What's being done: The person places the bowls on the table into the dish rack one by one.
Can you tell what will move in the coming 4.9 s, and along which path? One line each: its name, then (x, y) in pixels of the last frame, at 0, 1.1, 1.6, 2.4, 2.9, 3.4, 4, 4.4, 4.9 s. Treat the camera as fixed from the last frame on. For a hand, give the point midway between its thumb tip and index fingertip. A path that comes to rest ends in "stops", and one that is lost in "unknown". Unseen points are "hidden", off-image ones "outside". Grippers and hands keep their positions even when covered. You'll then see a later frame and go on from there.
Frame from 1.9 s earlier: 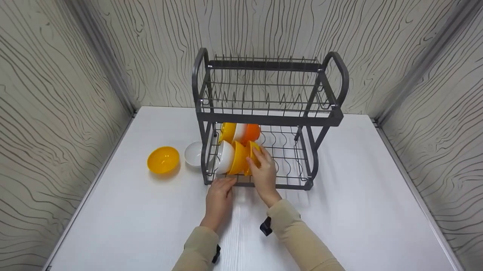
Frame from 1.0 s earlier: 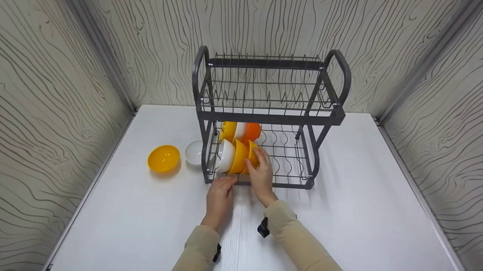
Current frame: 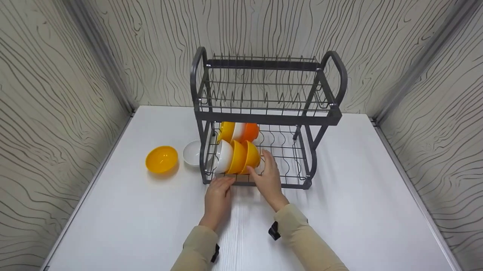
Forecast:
white plastic bowl: (195, 154) (195, 154) (195, 154) (195, 154) (194, 152) (191, 152) (186, 148) (182, 149) (178, 155)
left hand: (238, 189) (236, 190) (203, 181) (204, 170) (200, 175) (197, 174) (192, 171) (189, 172) (188, 178)
right hand: (261, 164) (279, 178) stops

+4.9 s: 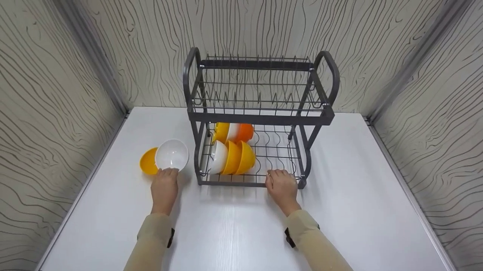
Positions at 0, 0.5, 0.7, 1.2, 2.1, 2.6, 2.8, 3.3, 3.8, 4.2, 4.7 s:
white plastic bowl: (172, 156) (175, 157) (180, 158) (207, 160) (236, 169) (243, 171) (245, 169) (252, 166) (266, 158) (267, 154) (265, 146)
left hand: (183, 178) (189, 179) (194, 180) (218, 185) (249, 194) (254, 195) (255, 194) (251, 191) (240, 186) stops
right hand: (274, 179) (274, 178) (275, 175) (263, 175) (252, 172) (260, 172) (262, 171) (269, 166) (282, 157) (283, 152) (278, 143)

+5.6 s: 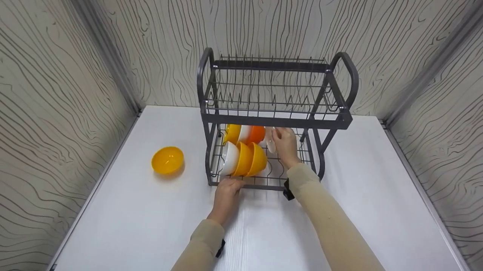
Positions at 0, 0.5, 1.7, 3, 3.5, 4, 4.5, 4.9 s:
right hand: (278, 133) (275, 133) (269, 129) (269, 127) (269, 129) (270, 129) (270, 132) (279, 135)

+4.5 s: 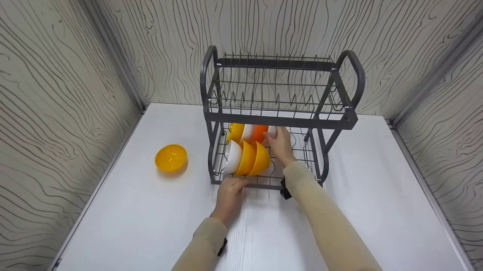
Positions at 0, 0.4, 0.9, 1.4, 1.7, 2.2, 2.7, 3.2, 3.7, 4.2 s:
left hand: (251, 190) (251, 190) (251, 190) (251, 190) (251, 189) (251, 190) (243, 189) (207, 174) (192, 167) (187, 169)
right hand: (274, 131) (282, 134) (291, 149) (296, 176) (293, 188) (292, 193) stops

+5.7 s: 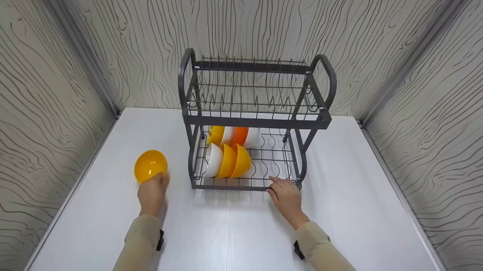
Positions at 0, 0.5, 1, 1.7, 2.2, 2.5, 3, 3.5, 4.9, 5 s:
yellow plastic bowl: (151, 166) (152, 164) (164, 162) (195, 164) (224, 171) (235, 176) (240, 177) (246, 176) (261, 162) (260, 162)
left hand: (170, 181) (174, 183) (185, 183) (214, 191) (241, 196) (252, 202) (257, 204) (262, 202) (238, 192) (238, 192)
right hand: (274, 195) (274, 195) (273, 189) (263, 175) (249, 177) (249, 179) (255, 179) (262, 177) (271, 161) (269, 161)

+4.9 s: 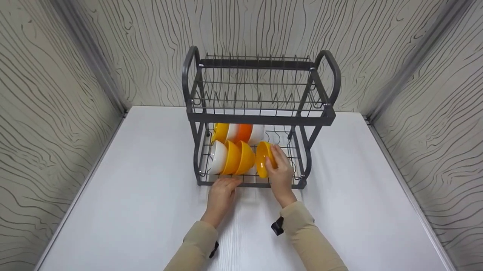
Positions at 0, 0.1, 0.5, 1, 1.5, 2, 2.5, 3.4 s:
right hand: (275, 158) (274, 158) (268, 159) (264, 161) (260, 161) stops

